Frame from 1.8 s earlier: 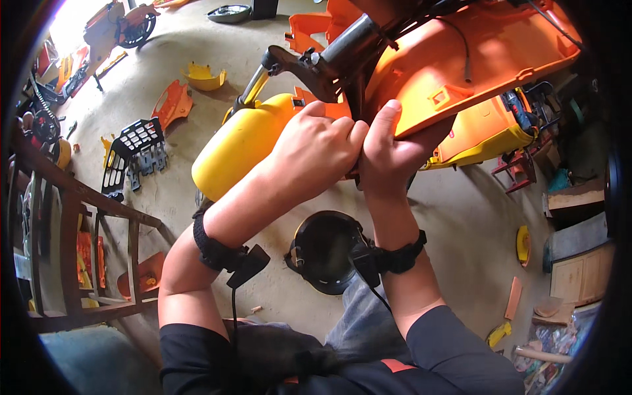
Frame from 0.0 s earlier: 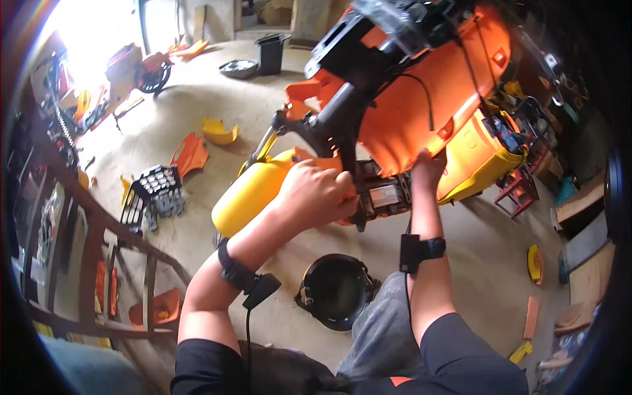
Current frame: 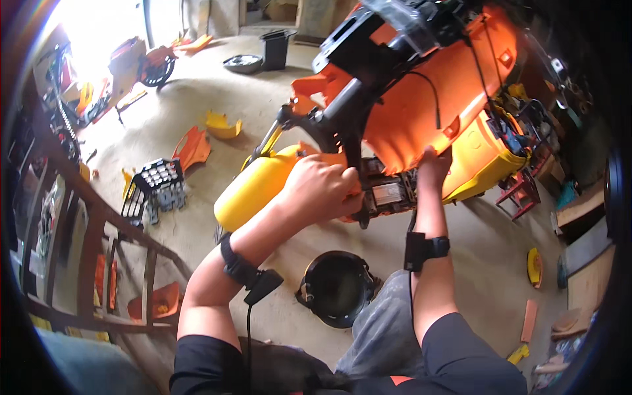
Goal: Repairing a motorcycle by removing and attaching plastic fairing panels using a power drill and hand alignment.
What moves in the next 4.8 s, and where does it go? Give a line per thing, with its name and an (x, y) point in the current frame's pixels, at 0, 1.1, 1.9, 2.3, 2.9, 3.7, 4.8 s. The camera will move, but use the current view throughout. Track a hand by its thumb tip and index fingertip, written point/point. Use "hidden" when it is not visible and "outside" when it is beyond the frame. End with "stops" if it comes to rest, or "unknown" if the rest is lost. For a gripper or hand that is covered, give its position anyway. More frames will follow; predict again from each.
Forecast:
large orange leg-shield panel: (434, 99) (388, 108) (390, 113) (399, 103) (407, 106) (348, 83) (373, 63)
orange U-shaped fairing: (324, 123) (331, 149) (331, 149) (331, 149) (314, 138) (313, 146) (318, 155)
left hand: (354, 193)/(339, 188) (338, 180)/(338, 179) (347, 177)/(356, 168) (349, 187)/(358, 169) (348, 191)/(360, 177) (345, 191)/(349, 170) unknown
right hand: (427, 146)/(437, 127) (426, 90)/(426, 102) (426, 95)/(426, 92) (425, 91)/(428, 101) (438, 108)/(437, 108) (427, 84)/(435, 80) (345, 390)/(337, 370)

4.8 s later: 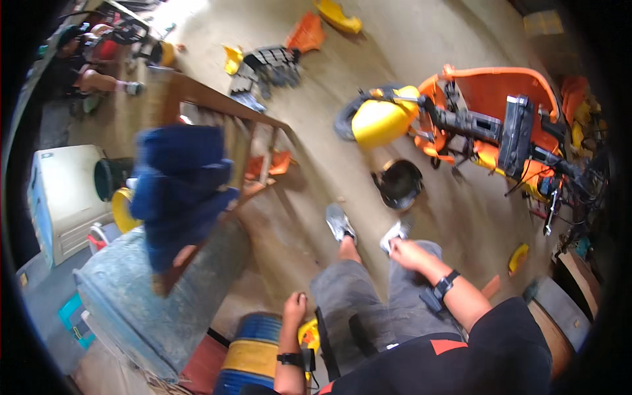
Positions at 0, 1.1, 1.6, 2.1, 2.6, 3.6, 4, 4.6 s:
large orange leg-shield panel: (494, 94) (494, 94) (494, 94) (468, 99) (474, 116) (492, 124) (503, 109) hidden
left hand: (303, 295)/(303, 293) (358, 131)/(354, 130) (421, 86)/(420, 90) (439, 92)/(439, 91) (457, 104)/(458, 110) (382, 78)/(383, 79) (326, 63)/(331, 64) (371, 11)/(370, 20)
right hand: (391, 253)/(390, 241) (469, 84)/(460, 89) (476, 90)/(467, 98) (458, 105)/(468, 93) (470, 111)/(475, 102) (512, 97)/(513, 98) (509, 81)/(507, 77) unknown

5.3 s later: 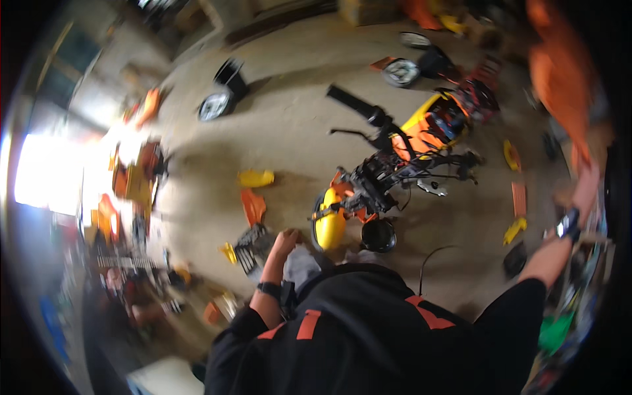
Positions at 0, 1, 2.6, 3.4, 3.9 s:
large orange leg-shield panel: (563, 84) (453, 254) (380, 374) (401, 380) (397, 379)
left hand: (297, 230)/(301, 235) (402, 303)/(403, 303) (398, 388)/(395, 389) (418, 394)/(412, 394) (417, 392)/(415, 393)
right hand: (577, 168)/(586, 154) (468, 246)/(463, 236) (428, 311)/(421, 304) (467, 271)/(458, 263) (464, 281)/(457, 275)

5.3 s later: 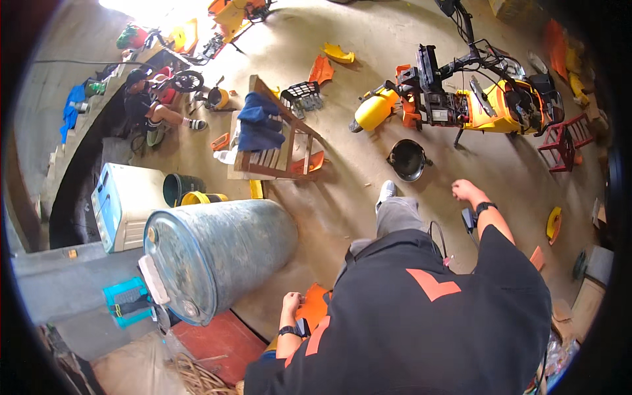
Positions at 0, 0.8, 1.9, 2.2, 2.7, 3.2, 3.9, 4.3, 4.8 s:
orange U-shaped fairing: (408, 99) (408, 99) (408, 99) (412, 102) (410, 102) (408, 95) (406, 107) stops
scooter handlebar and front fork assembly with yellow fender: (420, 94) (420, 94) (420, 94) (410, 101) (415, 111) (418, 120) stops
left hand: (298, 294)/(301, 296) (330, 91)/(335, 93) (363, 117)/(364, 118) (392, 89)/(390, 86) (391, 88)/(390, 90) (405, 82)/(400, 74) (401, 95)/(403, 99) (403, 103)/(403, 99) (399, 90)/(394, 91)
right hand: (454, 190)/(452, 192) (419, 125)/(422, 138) (413, 140)/(413, 137) (405, 132)/(405, 136) (412, 131)/(413, 132) (416, 128)/(411, 127) (407, 120)/(408, 124) (392, 128)/(412, 126) (406, 140)/(413, 128)

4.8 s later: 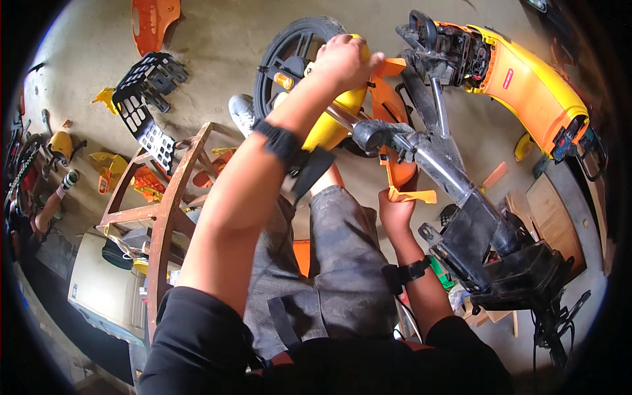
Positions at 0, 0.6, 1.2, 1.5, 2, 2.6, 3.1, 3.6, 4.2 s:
orange U-shaped fairing: (393, 123) (407, 181) (408, 184) (408, 180) (417, 197) (413, 220) (421, 212) (417, 210) (379, 193)
scooter handlebar and front fork assembly with yellow fender: (420, 153) (419, 141) (423, 146) (420, 151) (420, 151) (420, 151) (462, 105) (465, 127) (491, 233)
left hand: (381, 56)/(360, 42) (373, 98)/(367, 115) (368, 100)/(366, 112) (340, 153)/(338, 147) (391, 241)/(419, 234) (436, 244)/(419, 233) (434, 231)/(415, 215) (435, 227)/(413, 215) (388, 210)/(367, 199)
right hand: (391, 186)/(409, 166) (399, 234)/(412, 214) (393, 224)/(413, 202) (384, 229)/(406, 201) (407, 244)/(412, 230) (428, 291)/(443, 273) (573, 258)/(571, 241) (548, 290)/(548, 272) (514, 343)/(509, 337)

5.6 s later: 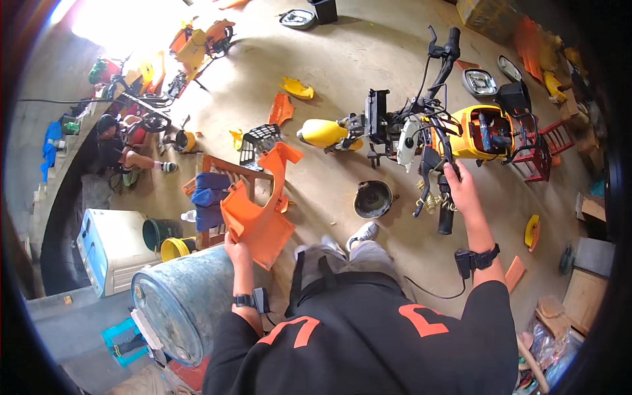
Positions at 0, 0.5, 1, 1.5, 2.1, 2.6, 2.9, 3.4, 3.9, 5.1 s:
orange U-shaped fairing: (259, 209) (253, 235) (235, 321) (285, 336) (302, 334) (308, 330) (315, 328) (322, 331) (320, 334) (337, 348)
scooter handlebar and front fork assembly with yellow fender: (367, 124) (361, 139) stops
left hand: (242, 232)/(239, 227) (230, 257)/(225, 254) (246, 310)/(227, 309) (310, 342)/(300, 333) (318, 348)/(317, 346) (326, 343)/(327, 342) (329, 341)/(329, 339) (331, 345)/(331, 343) (330, 352)/(330, 349) (326, 329)/(327, 330)
right hand: (446, 166)/(447, 165) (300, 268)/(294, 187) (234, 275)/(224, 261) (257, 314)/(242, 313) (343, 269)/(328, 258) (465, 285)/(466, 280) (468, 300)/(467, 293) (459, 293)/(460, 283) (453, 295)/(454, 285) (463, 317)/(463, 313)

